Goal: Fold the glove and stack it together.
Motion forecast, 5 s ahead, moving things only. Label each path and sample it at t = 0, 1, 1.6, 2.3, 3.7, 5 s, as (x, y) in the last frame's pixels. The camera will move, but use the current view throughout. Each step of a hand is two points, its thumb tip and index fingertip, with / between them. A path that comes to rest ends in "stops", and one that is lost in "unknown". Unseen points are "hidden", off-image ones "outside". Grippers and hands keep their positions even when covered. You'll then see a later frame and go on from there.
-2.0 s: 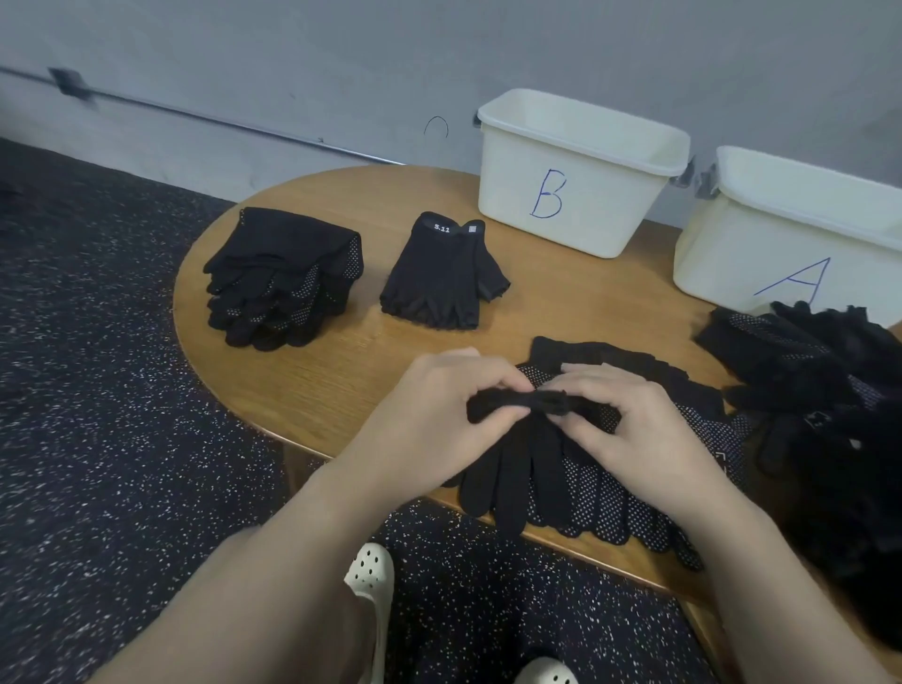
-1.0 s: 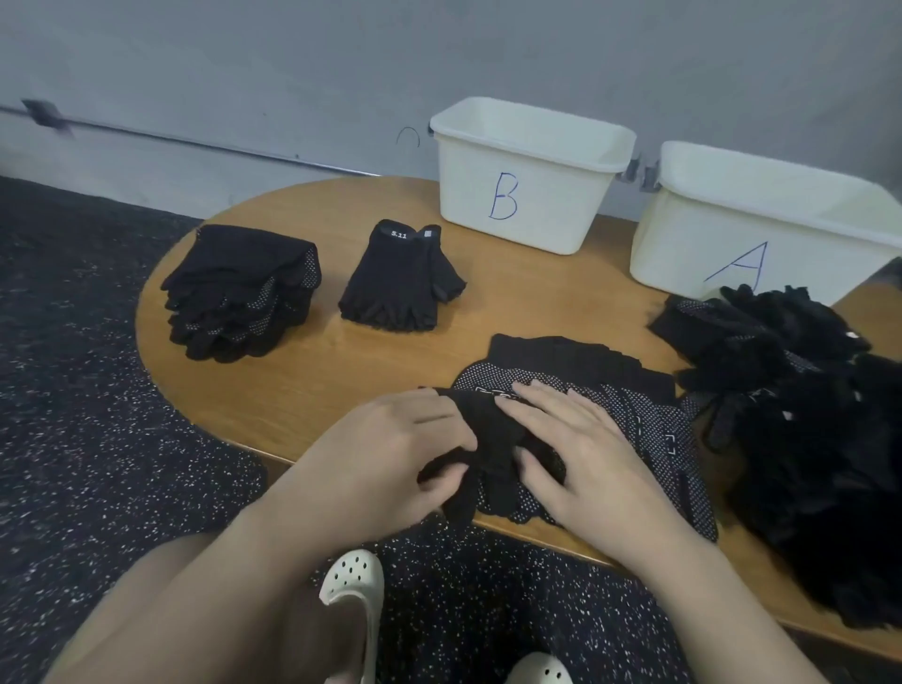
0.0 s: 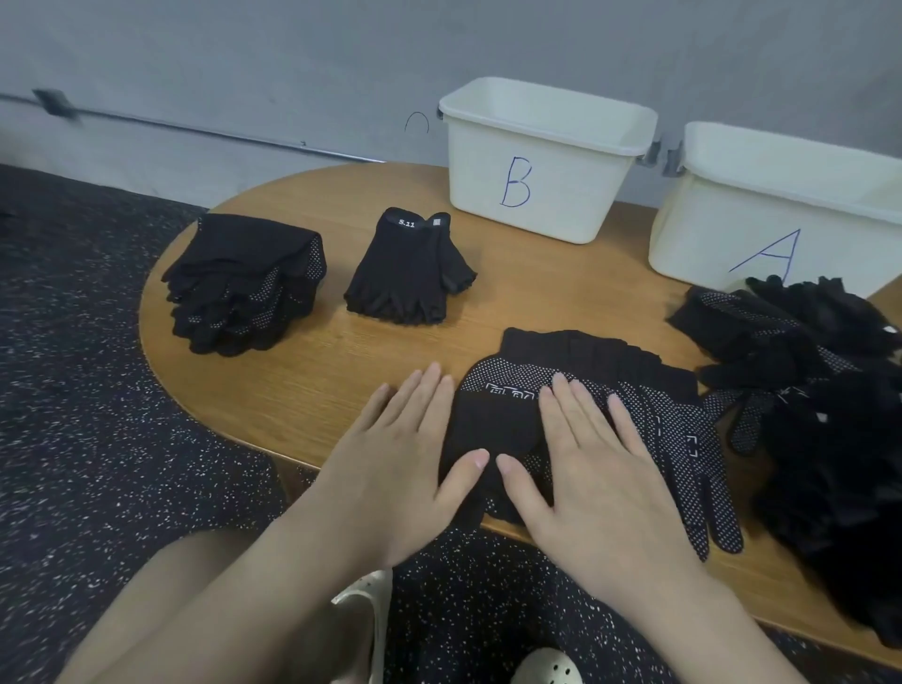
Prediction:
folded pair of black gloves: (493, 437) (487, 454) (506, 372) (320, 226) (269, 249) (256, 253)
left hand: (480, 448)/(450, 364) (467, 420)/(464, 403) (464, 374)/(468, 347) (242, 236)/(248, 236) (191, 238)/(186, 209) (550, 404)/(549, 347)
right hand: (508, 448)/(545, 374) (500, 417)/(494, 364) (510, 348)/(516, 348) (328, 219)/(332, 200) (269, 218)/(296, 215) (603, 366)/(607, 343)

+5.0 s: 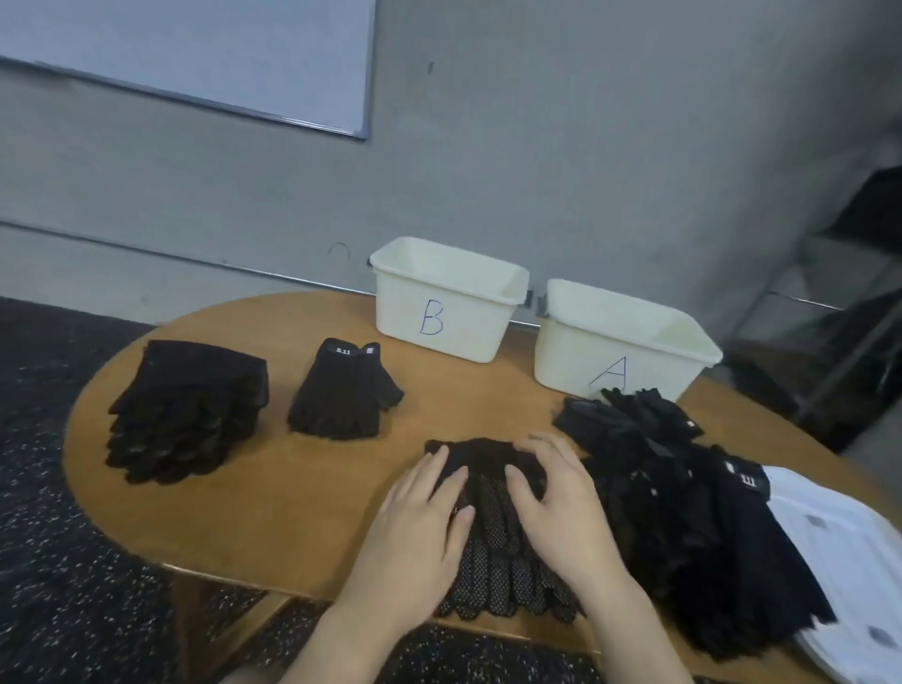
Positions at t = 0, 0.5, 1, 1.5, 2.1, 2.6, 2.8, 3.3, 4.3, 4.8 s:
black glove with dotted palm: hidden hidden hidden (628, 418) (611, 370) (530, 344) (445, 428) (415, 447) (462, 455) (475, 471)
left hand: (472, 500)/(467, 453) (511, 504)/(494, 445) (502, 500)/(491, 439) (498, 496)/(485, 440) (499, 497)/(486, 441) (470, 458)/(449, 411) (434, 447)/(442, 445) (388, 443)/(383, 469) (457, 469)/(466, 445) (450, 463)/(454, 460)
right hand: (508, 465)/(509, 446) (569, 438)/(579, 417) (568, 458)/(570, 449) (625, 415)/(619, 406) (629, 354)/(637, 359) (563, 336)/(568, 367) (481, 425)/(472, 446) (442, 446)/(456, 477) (478, 434)/(461, 446) (504, 414)/(479, 426)

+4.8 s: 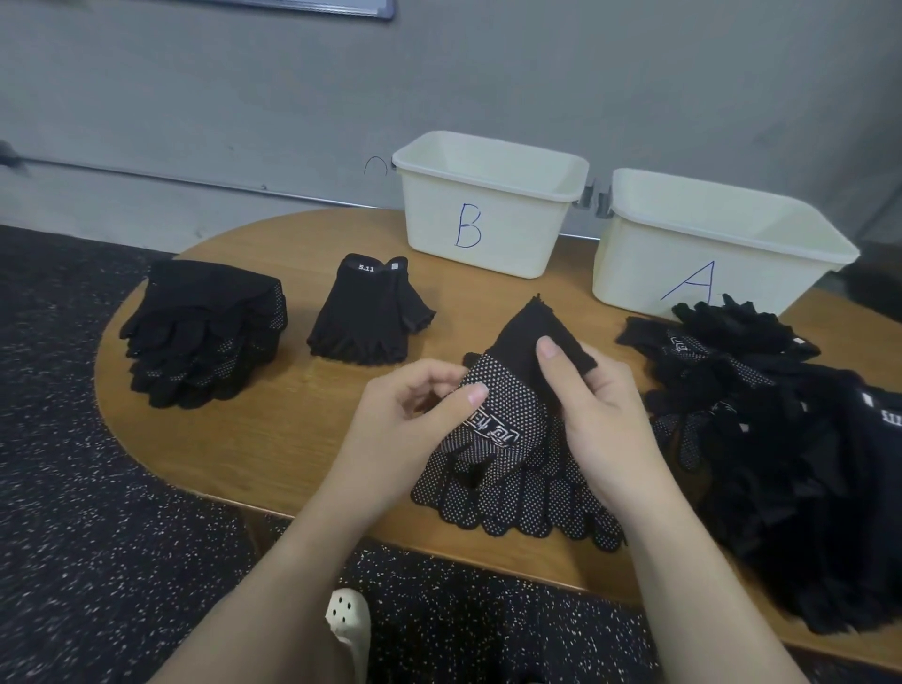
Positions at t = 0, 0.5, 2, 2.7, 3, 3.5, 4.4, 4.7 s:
black glove with dotted palm: (507, 402) (502, 422) (484, 445) (478, 430) (480, 427) (479, 424) (464, 444) (455, 432)
left hand: (477, 391)/(482, 388) (482, 388)/(493, 378) (463, 393)/(472, 396) (461, 369)/(451, 392) (455, 369)/(437, 407) (453, 373)/(435, 410) (446, 452)/(458, 396) (414, 403)/(436, 371)
right hand: (544, 333)/(513, 348) (529, 346)/(512, 366) (526, 349)/(512, 373) (512, 370)/(510, 374) (513, 367)/(511, 370) (515, 361)/(510, 361) (463, 412)/(471, 367) (438, 447)/(470, 366)

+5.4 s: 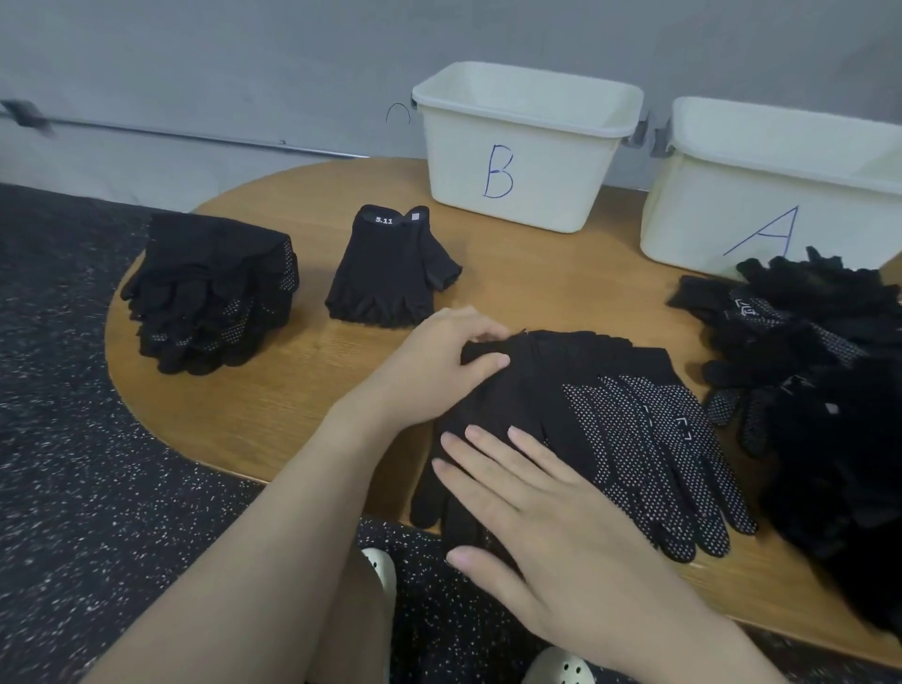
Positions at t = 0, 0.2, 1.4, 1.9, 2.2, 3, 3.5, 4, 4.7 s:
black glove with dotted palm: (500, 416) (502, 416) (495, 422) (507, 460) (514, 460) (520, 464) (501, 463) (504, 458) (498, 446)
black glove with dotted palm: hidden hidden (495, 430) (507, 470) (514, 468) (520, 471) (501, 470) (504, 465) (497, 453)
left hand: (500, 354)/(510, 331) (491, 364)/(494, 335) (492, 333)/(477, 326) (464, 452)/(482, 441) (474, 475)/(488, 460) (496, 442)/(510, 416) (490, 463)/(493, 389) (467, 412)/(454, 367) (473, 407)/(448, 397)
right hand: (448, 540)/(442, 458) (456, 548)/(443, 460) (528, 457)/(504, 410) (549, 457)/(541, 445) (557, 457)/(548, 453) (552, 431)/(551, 413) (517, 480)/(523, 401) (548, 427)/(559, 378) (520, 428)/(515, 427)

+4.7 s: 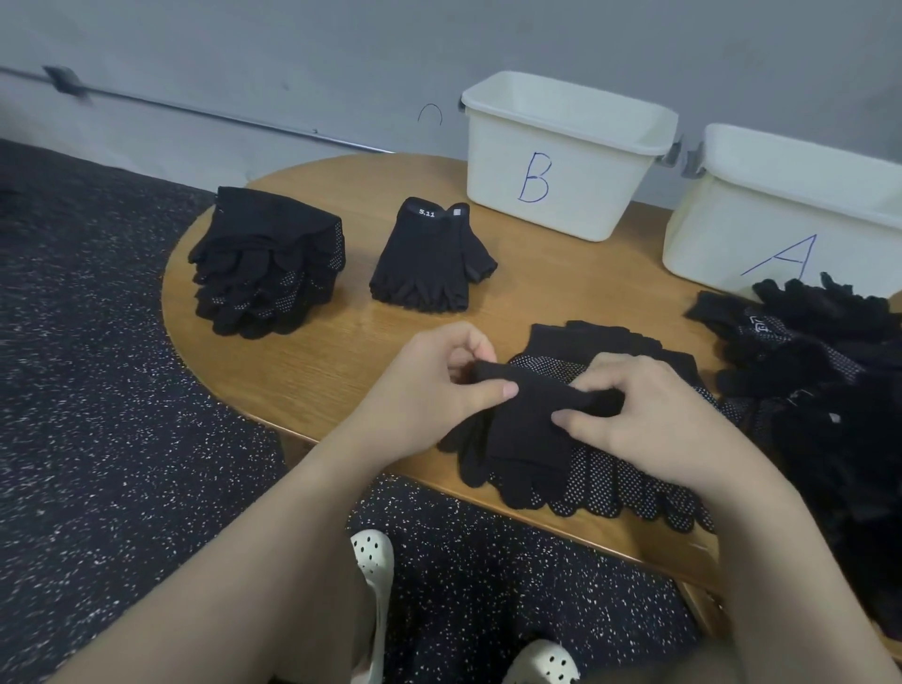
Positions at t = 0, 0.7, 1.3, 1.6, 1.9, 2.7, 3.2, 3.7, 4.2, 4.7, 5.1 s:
black glove with dotted palm: (527, 426) (376, 253) (261, 194) (266, 205) (265, 206) (262, 226) (272, 226) stops
black glove with dotted palm: (527, 432) (373, 257) (259, 199) (264, 209) (263, 211) (260, 231) hidden hidden hidden hidden hidden
black glove with dotted palm: (778, 333) (778, 333) (778, 333) (778, 333) (778, 333) (778, 333) (778, 333) (778, 333) (771, 330) (761, 317) (695, 216)
left hand: (508, 388)/(486, 377) (346, 285)/(353, 276) (216, 182)/(221, 198) (220, 191)/(224, 212) (215, 191)/(215, 212) (240, 229)/(239, 200) (438, 290)/(456, 251) (633, 420)/(630, 352) (624, 408)/(628, 343) (599, 409)/(602, 345) (579, 382)/(586, 333)
right hand: (549, 411)/(545, 409) (408, 239)/(397, 221) (281, 170)/(272, 172) (283, 188)/(283, 193) (287, 181)/(283, 187) (266, 219)/(283, 197) (536, 243)/(541, 263) (735, 346)/(749, 338) (792, 343)/(779, 349) (784, 323)/(780, 323) (741, 209)/(749, 216)

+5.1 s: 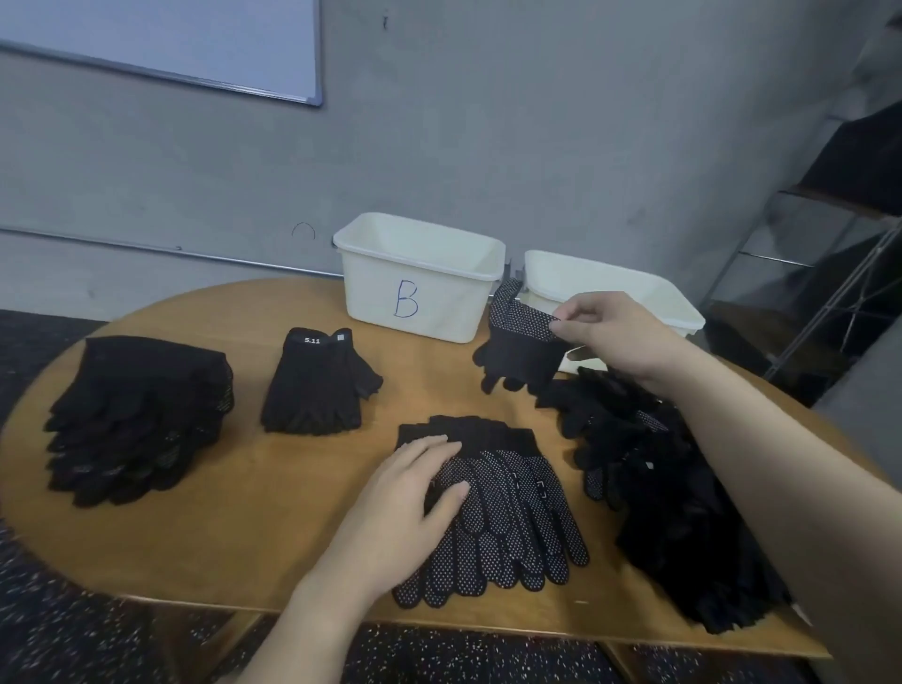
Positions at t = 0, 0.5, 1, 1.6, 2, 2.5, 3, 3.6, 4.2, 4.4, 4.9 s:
black glove with dotted palm: (521, 338) (421, 447) (446, 464) (447, 438) (435, 433) (395, 422) (442, 442) (474, 460) (450, 488) (429, 511) (422, 493)
left hand: (465, 480)/(464, 434) (390, 487)/(390, 416) (387, 428)/(395, 425) (412, 408)/(431, 426) (408, 402)/(424, 393) (366, 387)/(380, 391) (429, 403)/(457, 423) (470, 438)/(489, 401) (424, 446)/(449, 452) (406, 472)/(409, 482) (395, 452)/(395, 465)
right hand: (551, 327)/(556, 332) (454, 411)/(443, 410) (478, 404)/(460, 412) (474, 398)/(454, 393) (462, 413)/(446, 413) (519, 396)/(528, 393) (473, 412)/(476, 410) (478, 439)/(478, 415) (472, 414)/(456, 404) (451, 437)/(432, 437) (444, 410)/(472, 434)

